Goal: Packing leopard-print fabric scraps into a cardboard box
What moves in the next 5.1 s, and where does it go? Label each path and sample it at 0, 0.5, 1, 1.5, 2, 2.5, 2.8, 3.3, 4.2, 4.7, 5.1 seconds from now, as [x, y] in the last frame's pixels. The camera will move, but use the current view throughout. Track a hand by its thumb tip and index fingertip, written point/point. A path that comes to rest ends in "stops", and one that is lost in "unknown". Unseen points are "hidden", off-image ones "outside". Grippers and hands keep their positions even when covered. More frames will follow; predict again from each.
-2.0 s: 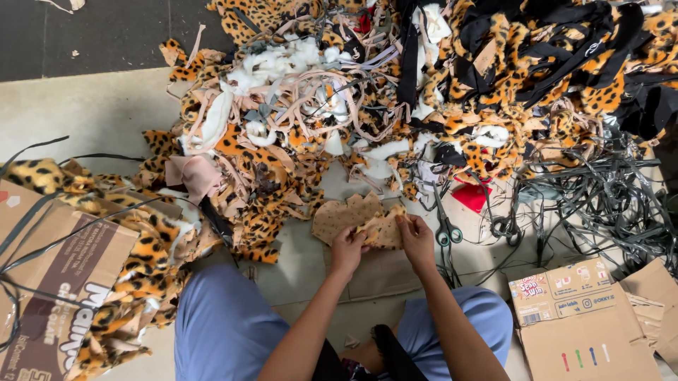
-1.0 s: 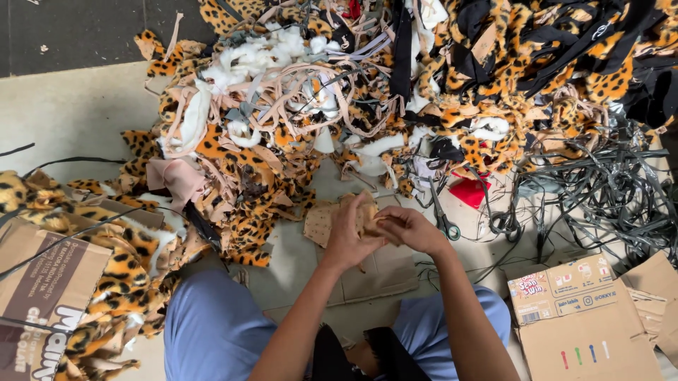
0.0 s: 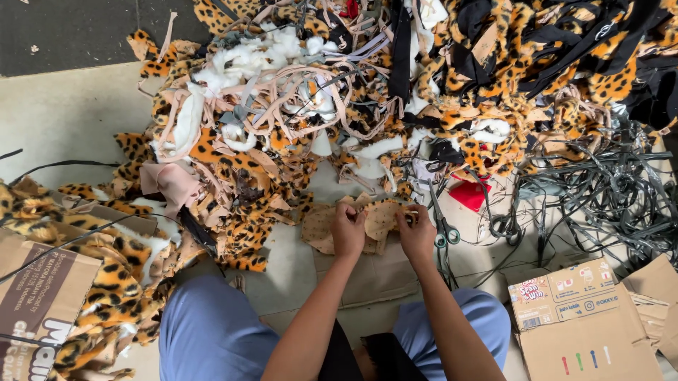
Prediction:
long leopard-print strip: hidden hidden hidden [260, 178] [261, 238] [294, 228] [331, 235] [295, 232] [355, 257] [360, 263] [357, 263]
left hand: [360, 213]/[354, 214] [361, 216]/[356, 217] [345, 220]/[344, 219] [269, 182]/[266, 188] [274, 258]/[279, 259] [252, 201]/[258, 193] [276, 219]/[283, 217] [213, 184]/[204, 187] [324, 255]/[318, 256] [322, 279]/[326, 273] [321, 248]/[302, 241]
right hand: [398, 215]/[407, 211] [382, 223]/[391, 208] [358, 241]/[361, 215] [297, 202]/[300, 187] [257, 245]/[271, 236] [318, 251]/[318, 241] [380, 240]/[373, 241] [392, 254]/[384, 261] [390, 275]/[391, 271] [409, 272]/[407, 257] [390, 268]/[399, 251]

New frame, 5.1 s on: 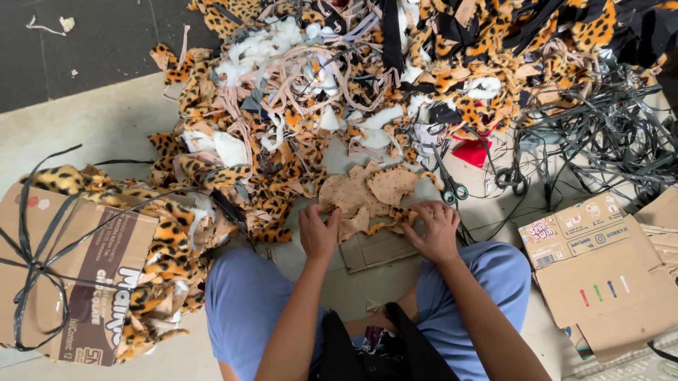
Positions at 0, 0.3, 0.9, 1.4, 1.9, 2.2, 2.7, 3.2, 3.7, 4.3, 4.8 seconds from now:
left hand: [338, 212]/[321, 208] [328, 215]/[318, 207] [354, 220]/[350, 215] [379, 231]/[376, 228] [368, 224]/[368, 222] [366, 222]/[365, 222] [368, 225]/[364, 220] [336, 225]/[333, 215] [345, 229]/[341, 230] [357, 221]/[359, 217] [227, 180]/[224, 180]
right hand: [405, 224]/[410, 208] [394, 230]/[394, 221] [405, 226]/[409, 212] [406, 217]/[431, 214] [413, 219]/[419, 211] [416, 210]/[423, 205] [416, 207]/[425, 196] [379, 230]/[379, 203] [378, 230]/[378, 205] [371, 227]/[371, 197] [254, 182]/[250, 166]

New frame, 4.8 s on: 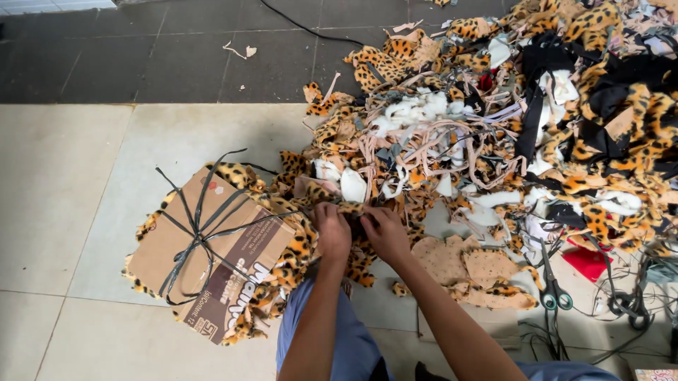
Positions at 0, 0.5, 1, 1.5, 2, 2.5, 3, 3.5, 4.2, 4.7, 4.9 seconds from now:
oblong tan-backed leopard scrap: [350, 210] [402, 237] [460, 304] [463, 315] [460, 316] [460, 314] [453, 319] stops
wide tan-backed leopard scrap: hidden hidden hidden hidden hidden hidden [384, 228] [379, 223] [425, 246] [467, 290] [476, 290]
left hand: [341, 210]/[339, 210] [377, 231]/[381, 226] [426, 296]/[430, 299] [420, 310]/[421, 310] [411, 307]/[412, 304] [418, 308]/[420, 303] [388, 237]/[369, 224] [361, 232]/[361, 229] [413, 255]/[409, 251] [455, 286]/[454, 286] [462, 292]/[456, 283]
right hand: [366, 220]/[366, 205] [425, 242]/[421, 234] [494, 303]/[496, 296] [499, 320]/[506, 313] [504, 317]/[503, 308] [433, 320]/[430, 295] [399, 269]/[396, 246] [387, 215]/[395, 215] [448, 243]/[440, 245] [491, 281]/[483, 273] [491, 297]/[491, 279]

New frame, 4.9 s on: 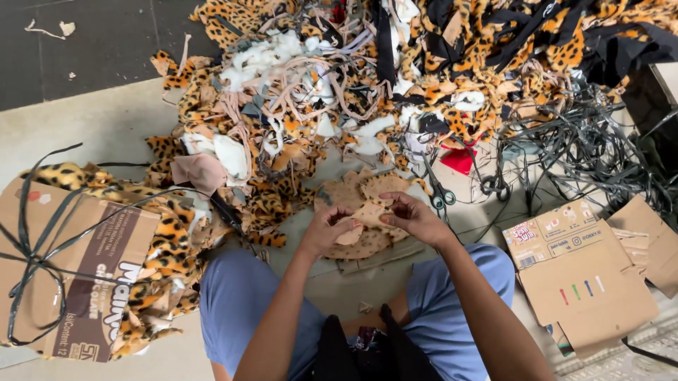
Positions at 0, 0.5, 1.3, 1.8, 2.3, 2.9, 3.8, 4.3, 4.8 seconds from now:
wide tan-backed leopard scrap: [369, 216] [394, 232] [390, 235] [384, 235] [378, 237] [384, 240] stops
bunch of leopard and grey scraps: hidden hidden hidden hidden hidden hidden hidden [238, 152] [272, 141]
navy fabric scrap with white strips: hidden hidden hidden hidden hidden hidden [282, 120] [288, 103] [261, 80]
left hand: [359, 222]/[355, 216] [380, 242]/[377, 228] [374, 245]/[374, 242] [368, 261]/[373, 242] [337, 234]/[337, 221] [242, 186]/[238, 179] [266, 158]/[253, 147] [225, 152]/[210, 134] [300, 156]/[291, 134]
right hand: [383, 218]/[380, 202] [417, 222]/[413, 216] [384, 243]/[382, 217] [375, 246]/[372, 221] [379, 242]/[374, 218] [305, 161]/[304, 149] [285, 123]/[289, 118] [279, 75]/[283, 73] [228, 49]/[230, 39]

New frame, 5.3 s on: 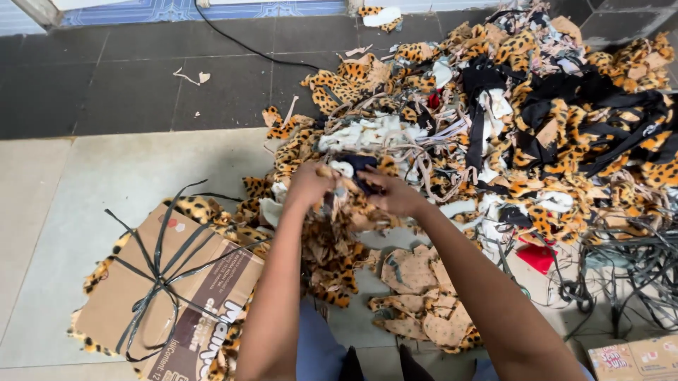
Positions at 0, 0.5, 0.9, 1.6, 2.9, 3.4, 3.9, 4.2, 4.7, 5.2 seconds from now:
bunch of leopard and grey scraps: [341, 196] [338, 164] [475, 187] [494, 242] [462, 293] [457, 288] [456, 284] [461, 282] stops
navy fabric scrap with white strips: [358, 169] [353, 205] [357, 208] [364, 212] stops
bunch of white and leopard scraps: [453, 215] [453, 215] [453, 215] [453, 215] [453, 215] [453, 215] [453, 215] [453, 215] [459, 204] [447, 195]
left hand: [336, 191]/[336, 181] [357, 153]/[355, 142] [503, 174]/[502, 159] [478, 259]/[483, 228] [450, 315]/[445, 295] [435, 302]/[439, 293] [451, 320]/[447, 307] [453, 270]/[455, 267] [448, 213]/[442, 216] [448, 187]/[434, 175]
right hand: [367, 197]/[357, 171] [367, 227]/[367, 190] [362, 216]/[370, 190] [504, 237]/[491, 232] [485, 310]/[488, 300] [454, 297]/[451, 275] [449, 298]/[455, 270] [478, 268]/[481, 256] [477, 242]/[481, 236] [464, 227]/[478, 220]

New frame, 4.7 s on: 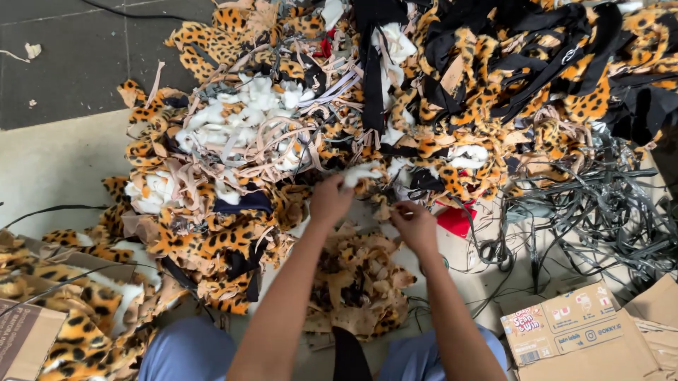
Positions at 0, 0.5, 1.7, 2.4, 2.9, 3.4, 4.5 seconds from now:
bunch of white and leopard scraps: [360, 176] [325, 174] [323, 296] [324, 293] [336, 301] [331, 308] [324, 323]
crumpled leopard-print scrap: hidden hidden hidden hidden [285, 247] [289, 249] [292, 263]
left hand: [349, 188]/[346, 191] [324, 163]/[314, 149] [324, 286]/[326, 277] [306, 283]/[308, 273] [309, 293]/[299, 288] [305, 253]/[303, 250] [283, 281]/[289, 259]
right hand: [389, 214]/[394, 206] [372, 200]/[388, 189] [340, 313]/[337, 290] [360, 297]/[360, 295] [358, 293]/[368, 267] [346, 291]/[355, 258] [305, 274]/[309, 269]

